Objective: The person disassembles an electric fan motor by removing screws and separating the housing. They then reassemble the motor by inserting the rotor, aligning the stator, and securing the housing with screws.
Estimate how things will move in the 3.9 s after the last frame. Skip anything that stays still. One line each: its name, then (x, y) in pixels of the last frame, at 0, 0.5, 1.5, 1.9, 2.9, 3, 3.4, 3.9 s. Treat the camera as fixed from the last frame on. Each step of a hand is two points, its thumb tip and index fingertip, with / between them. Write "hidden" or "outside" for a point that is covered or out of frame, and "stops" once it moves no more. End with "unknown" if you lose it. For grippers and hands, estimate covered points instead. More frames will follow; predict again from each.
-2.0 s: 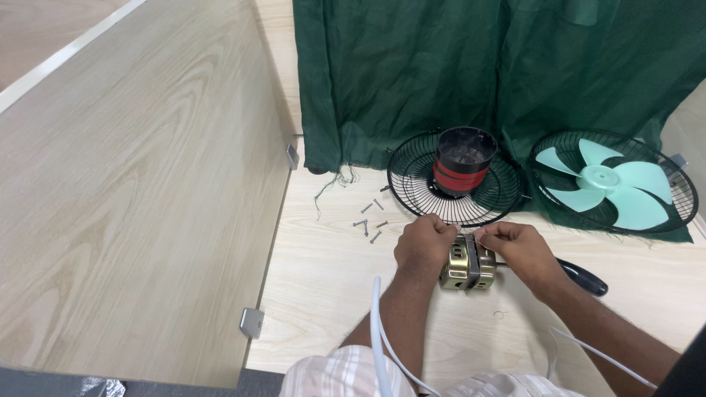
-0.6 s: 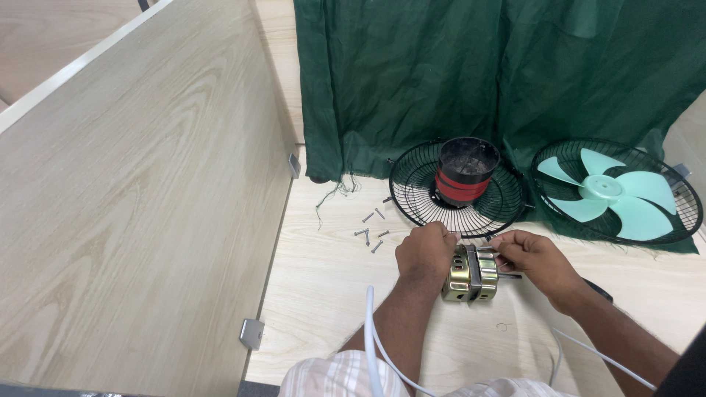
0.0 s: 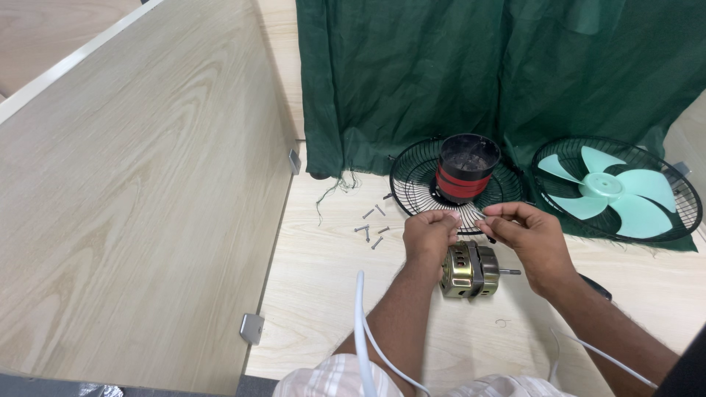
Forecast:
long steel motor bolt: (480, 212) (468, 216) (469, 214) (470, 213) (467, 216) stops
right hand: (492, 221)/(487, 211) (483, 223)/(478, 213) (481, 221)/(476, 211) (482, 211)/(477, 224) (475, 223)/(476, 215) (472, 223)/(471, 221) (474, 222)/(474, 218) (470, 228)/(477, 206)

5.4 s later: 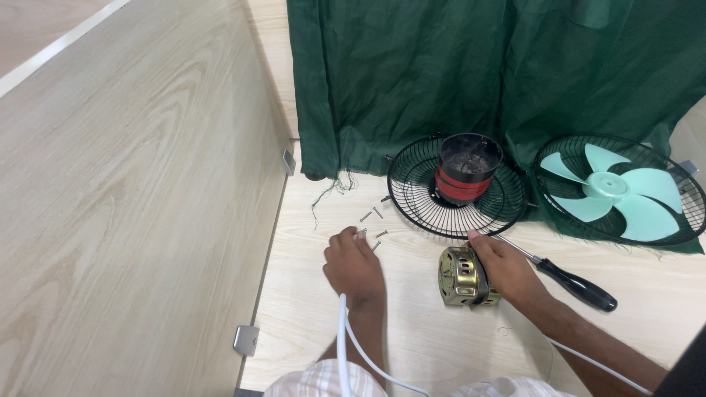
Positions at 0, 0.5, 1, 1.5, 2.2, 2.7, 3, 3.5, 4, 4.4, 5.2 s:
brass rear motor cover: (457, 276) (459, 273) (453, 275) (452, 279) (453, 283) (411, 263) (399, 264) (401, 271) (389, 265) stops
brass front motor cover: (491, 285) (492, 274) (487, 279) (491, 279) (494, 282) (508, 281) (507, 284) (505, 284) (503, 283) (495, 287) (530, 268)
stator with red windings: (481, 277) (479, 273) (471, 277) (474, 280) (475, 283) (483, 282) (482, 286) (481, 284) (479, 284) (474, 292) (455, 284)
rotor with steel shaft: hidden hidden (507, 288) (508, 277) (512, 288) (465, 282) (464, 287) (462, 286) (460, 286) (513, 290) (474, 287)
left hand: (361, 235)/(354, 232) (481, 314)/(445, 238) (462, 314)/(448, 244) (455, 316)/(445, 251) (452, 320)/(442, 258) (430, 262)/(404, 237) (418, 277)/(390, 240) (417, 298)/(380, 243) (413, 288)/(382, 234) (496, 339)/(473, 253) (475, 321)/(450, 265)
right hand: (472, 233)/(471, 248) (501, 256)/(483, 253) (476, 312)/(481, 258) (490, 312)/(480, 257) (493, 319)/(480, 260) (506, 309)/(494, 257) (509, 309)/(492, 259) (505, 309)/(492, 257) (500, 306)/(493, 260) (503, 316)/(483, 264) (534, 290)/(543, 250)

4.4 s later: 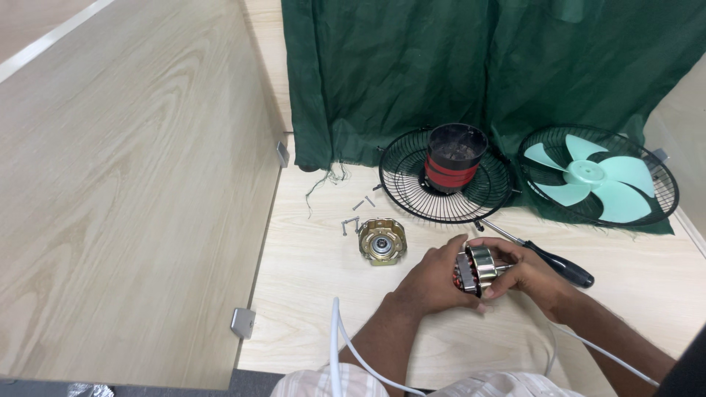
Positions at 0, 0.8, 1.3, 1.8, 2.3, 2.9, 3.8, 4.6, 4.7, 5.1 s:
brass front motor cover: (483, 267) (516, 249) (527, 252) (550, 248) stops
stator with red windings: (464, 272) (446, 265) (447, 265) (447, 266) (446, 268) (450, 265) (459, 255) (490, 256) (493, 258) (496, 261)
rotor with steel shaft: (500, 268) (464, 266) (465, 263) (465, 264) (463, 265) (467, 262) (450, 256) (437, 276) stops
black-handled screwdriver: (561, 266) (561, 266) (599, 276) (601, 265) (610, 271) stops
left hand: (485, 314)/(463, 236) (465, 298)/(441, 248) (466, 296)/(440, 245) (464, 300)/(438, 247) (459, 306)/(443, 250) (463, 303)/(447, 246) (481, 294)/(453, 234) (451, 297)/(430, 261) (450, 296)/(427, 262) (449, 288)/(426, 265)
right hand: (491, 293)/(473, 247) (520, 269)/(528, 233) (511, 274)/(552, 255) (528, 265)/(604, 255) (465, 260)/(464, 262) (478, 259)/(471, 259) (475, 265)/(471, 271) (497, 256)/(502, 265) (495, 259)/(505, 263) (486, 272)/(501, 269)

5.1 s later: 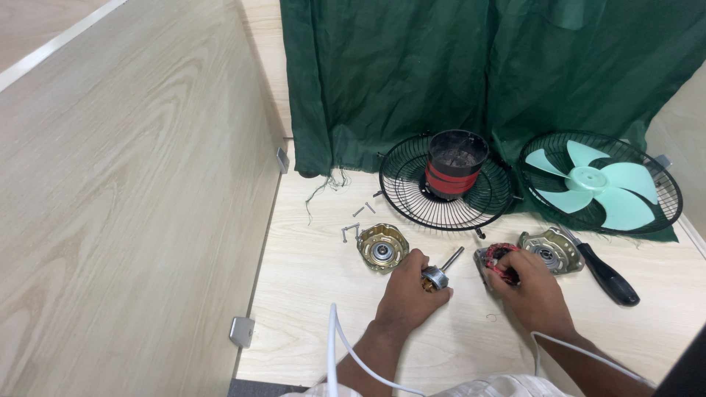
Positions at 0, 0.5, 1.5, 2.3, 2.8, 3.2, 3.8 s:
rotor with steel shaft: (436, 278) (437, 259) (457, 236) (455, 232) (456, 231) (455, 230) (448, 230)
left hand: (451, 293)/(427, 269) (434, 245)/(440, 248) (459, 212)/(454, 242) (450, 206)/(451, 239) (452, 207)/(444, 237) (450, 206)/(446, 236) (443, 207)/(439, 240)
right hand: (488, 276)/(503, 273) (486, 248)/(491, 240) (472, 246)/(473, 223) (484, 229)/(468, 239) (469, 238)/(465, 227) (464, 238)/(468, 212) (461, 253)/(464, 238)

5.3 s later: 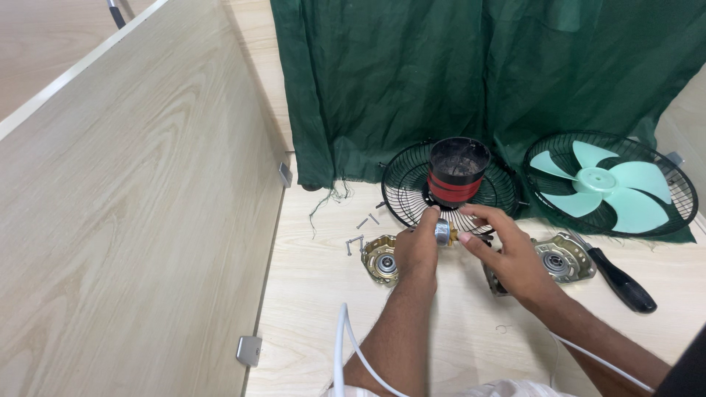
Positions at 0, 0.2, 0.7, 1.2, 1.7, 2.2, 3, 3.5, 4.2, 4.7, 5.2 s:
rotor with steel shaft: (442, 233) (440, 234) (439, 238) (439, 237) (437, 238) (440, 239) (441, 238) (441, 240) (423, 244) (424, 244) (412, 241)
amber plastic shaft spacer: (453, 235) (450, 235) (451, 240) (454, 238) (454, 238) (457, 242) (459, 241) (458, 244) (478, 243) (481, 243) (455, 279)
left hand: (436, 210)/(427, 234) (432, 213)/(428, 237) (432, 216)/(433, 238) (430, 216)/(428, 239) (430, 215)/(433, 237) (432, 219)/(434, 243) (432, 216)/(435, 241) (433, 218)/(435, 243) (412, 223)/(412, 248) (410, 224)/(409, 248) (397, 223)/(407, 248)
right hand: (466, 240)/(467, 225) (472, 233)/(478, 259) (460, 258)/(454, 237) (473, 235)/(464, 256) (484, 225)/(462, 252) (502, 218)/(476, 225) (514, 211)/(480, 221) (502, 216)/(467, 244) (467, 252)/(471, 239) (469, 250)/(472, 236) (448, 289)/(454, 276)

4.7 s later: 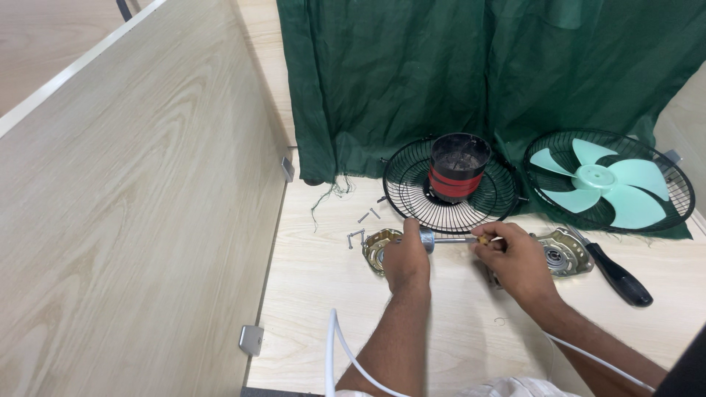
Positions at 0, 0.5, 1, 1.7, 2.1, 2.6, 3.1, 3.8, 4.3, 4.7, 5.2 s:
rotor with steel shaft: (427, 239) (415, 237) (426, 233) (479, 226) (479, 230) (472, 238) (482, 233) (480, 237) (485, 234) (487, 240) (472, 246)
amber plastic shaft spacer: (484, 239) (457, 275) (460, 263) hidden hidden hidden hidden hidden hidden hidden hidden
orange plastic shaft spacer: hidden hidden hidden (474, 227) (471, 230) (463, 238) (469, 233) (464, 239) (467, 237) (458, 246) (444, 260)
left hand: (414, 220)/(412, 244) (401, 218)/(410, 244) (411, 217)/(426, 237) (465, 217)/(472, 232) (480, 242)/(468, 223) (455, 228)/(459, 244) (460, 223)/(466, 245) (463, 229)/(460, 231) (439, 236)/(465, 261) (468, 233)/(465, 238) (437, 254)/(453, 271)
right hand: (473, 247)/(476, 232) (451, 285)/(457, 272) (465, 271)/(464, 244) (498, 211)/(481, 224) (493, 217)/(482, 227) (481, 222)/(474, 231) (491, 218)/(485, 229) (483, 225)/(479, 229) (491, 218)/(491, 236) (492, 223)/(490, 239) (471, 234)/(472, 244)

